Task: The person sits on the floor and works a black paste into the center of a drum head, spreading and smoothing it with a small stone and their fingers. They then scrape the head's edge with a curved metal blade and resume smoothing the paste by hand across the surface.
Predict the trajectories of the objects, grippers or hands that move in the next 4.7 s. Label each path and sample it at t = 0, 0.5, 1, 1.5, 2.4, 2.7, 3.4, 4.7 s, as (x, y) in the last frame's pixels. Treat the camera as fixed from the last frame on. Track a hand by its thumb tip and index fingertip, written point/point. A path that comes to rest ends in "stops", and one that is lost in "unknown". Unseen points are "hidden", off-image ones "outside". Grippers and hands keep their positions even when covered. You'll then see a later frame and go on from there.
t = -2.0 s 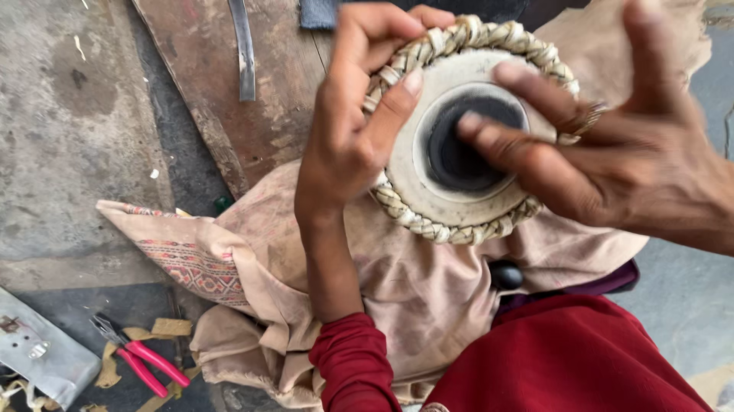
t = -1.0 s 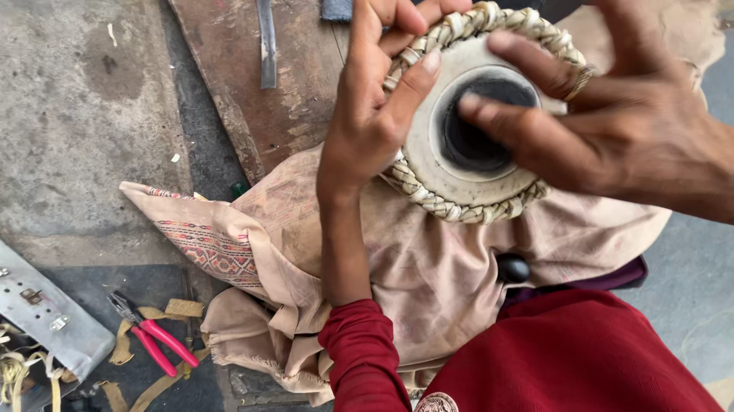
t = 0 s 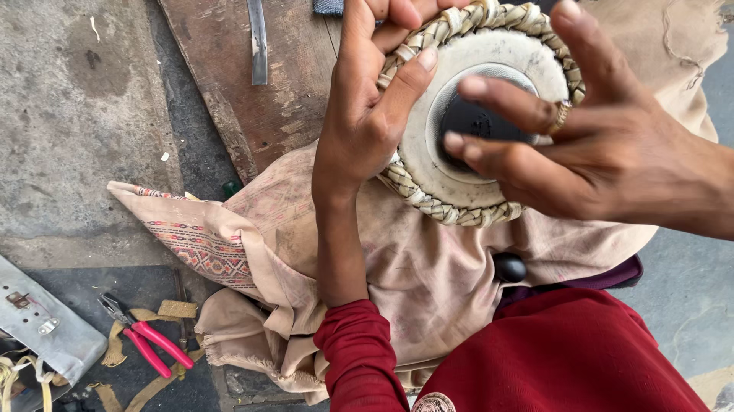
small drum with braided rim: (482, 114) (481, 116) (481, 119) (491, 110) (494, 97) (491, 96) (487, 103) (493, 102)
left hand: (426, 54)/(410, 38) (426, 53)/(413, 35) (410, 51)/(395, 40) (435, 51)/outside (445, 36)/(433, 30) (434, 48)/(420, 28) (437, 50)/(417, 38) (436, 43)/(413, 34)
right hand: (515, 164)/(481, 145) (515, 169)/(489, 153) (541, 152)/(572, 126) (548, 128)/(526, 99) (537, 151)/(509, 130) (544, 115)/(506, 98) (546, 130)/(509, 102) (533, 139)/(513, 119)

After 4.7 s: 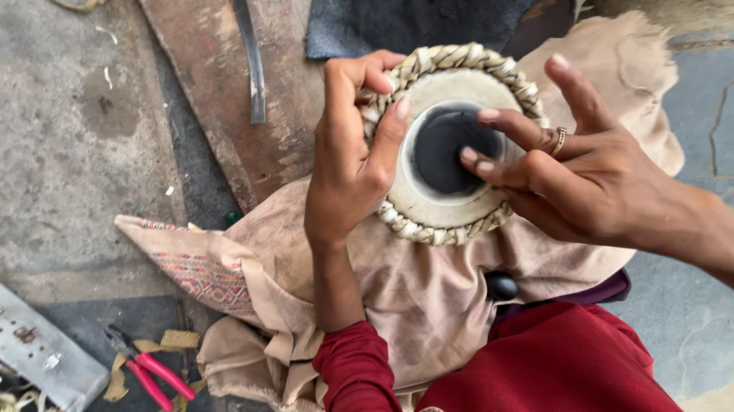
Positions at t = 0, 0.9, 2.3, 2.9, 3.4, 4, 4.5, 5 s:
small drum with braided rim: (454, 144) (448, 146) (436, 145) (428, 148) (428, 144) (432, 145) (425, 146) (431, 146)
left hand: (402, 97)/(382, 92) (398, 104)/(378, 101) (391, 102)/(347, 75) (387, 104)/(350, 86) stops
right hand: (496, 172)/(476, 156) (483, 173)/(462, 166) (502, 160)/(477, 144) (481, 168)/(459, 136) (479, 167)/(460, 140) (491, 176)/(468, 127) (487, 158)/(450, 132) (487, 185)/(452, 154)

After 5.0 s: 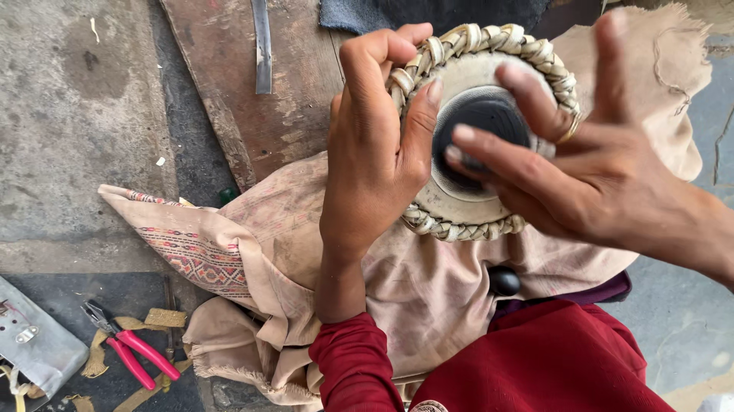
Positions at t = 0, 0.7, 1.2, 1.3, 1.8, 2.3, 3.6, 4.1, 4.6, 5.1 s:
small drum with braided rim: (482, 133) (487, 139) (494, 147) (493, 159) (485, 149) (474, 139) (476, 132) (477, 126) (478, 125) (488, 126)
left hand: (432, 77)/(401, 62) (429, 86)/(406, 68) (439, 92)/(423, 75) (435, 100)/(420, 78) (433, 87)/(412, 39) (418, 80)/(413, 65) (420, 65)/(435, 30) (418, 62)/(432, 29) (423, 55)/(438, 23) (428, 56)/(442, 24)
right hand: (520, 179)/(491, 143) (661, 137)/(675, 102) (698, 137)/outside (678, 130)/outside (543, 190)/(523, 154) (513, 169)/(510, 134) (537, 152)/(520, 127) (526, 151)/(501, 127) (532, 166)/(500, 151) (537, 185)/(507, 170)

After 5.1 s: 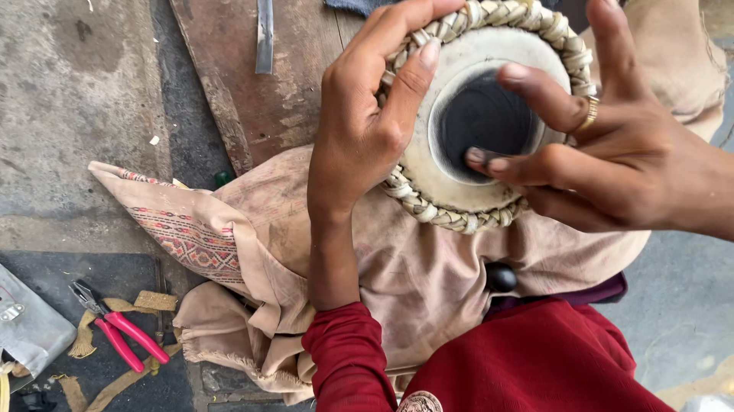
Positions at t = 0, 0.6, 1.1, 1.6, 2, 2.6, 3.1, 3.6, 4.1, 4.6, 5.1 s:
small drum with braided rim: (484, 116) (485, 121) (481, 119) (479, 114) (481, 115) (482, 115) (508, 112) (497, 104) (506, 106) stops
left hand: (430, 44)/(445, 13) (425, 46)/(445, 16) (427, 48)/(443, 11) (424, 42)/(440, 4) (421, 47)/(439, 13) (403, 67)/(418, 19) (428, 45)/(422, 1) (435, 47)/(433, 6) (431, 49)/(432, 0) (424, 50)/(431, 5) (423, 52)/(431, 13)
right hand: (529, 176)/(501, 161) (527, 171)/(504, 160) (533, 148)/(512, 129) (532, 139)/(504, 118) (518, 169)/(489, 157) (582, 118)/(648, 75) (545, 169)/(517, 129) (550, 147)/(518, 120) (535, 159)/(492, 132) (534, 162)/(511, 135) (561, 136)/(541, 106)

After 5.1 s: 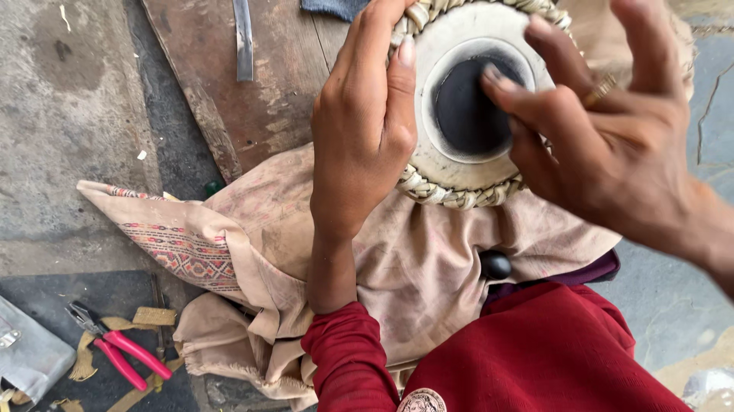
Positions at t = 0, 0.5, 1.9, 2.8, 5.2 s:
small drum with braided rim: (479, 97) (477, 100) (503, 87) stops
curved metal blade: (243, 32) (243, 32) (270, 57) outside (549, 73)
left hand: (400, 49)/(405, 12) (425, 45)/outside (250, 87)/(284, 57) (600, 155)/(541, 126) (413, 198)/(370, 175)
right hand: (539, 121)/(517, 93) (586, 179)/(653, 108) outside outside unknown

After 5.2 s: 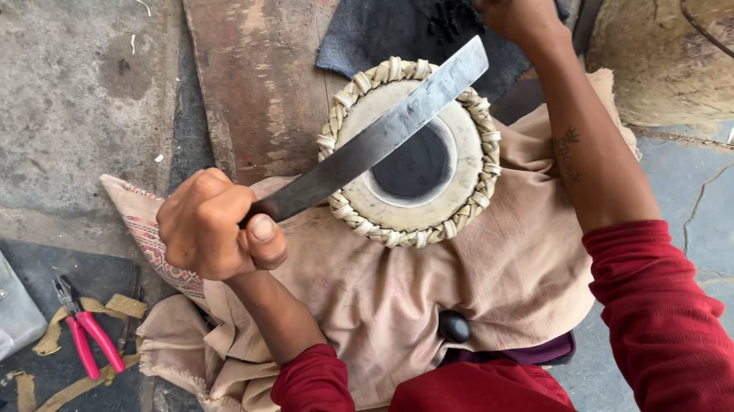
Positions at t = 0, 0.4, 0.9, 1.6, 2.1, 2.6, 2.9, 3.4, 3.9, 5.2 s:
curved metal blade: (373, 140) (356, 119) (352, 111) (375, 121) (383, 130) (368, 138) (412, 203) (438, 141) (403, 110) (393, 130)
left hand: (255, 210)/(247, 192) (245, 198)/(238, 184) (246, 187)/(238, 177) (270, 186)/(262, 178) (284, 189)/(276, 181) (284, 204)/(269, 194) (324, 247)/(311, 208) (320, 214)/(315, 172) (315, 196)/(323, 142) (343, 282)/(315, 202)

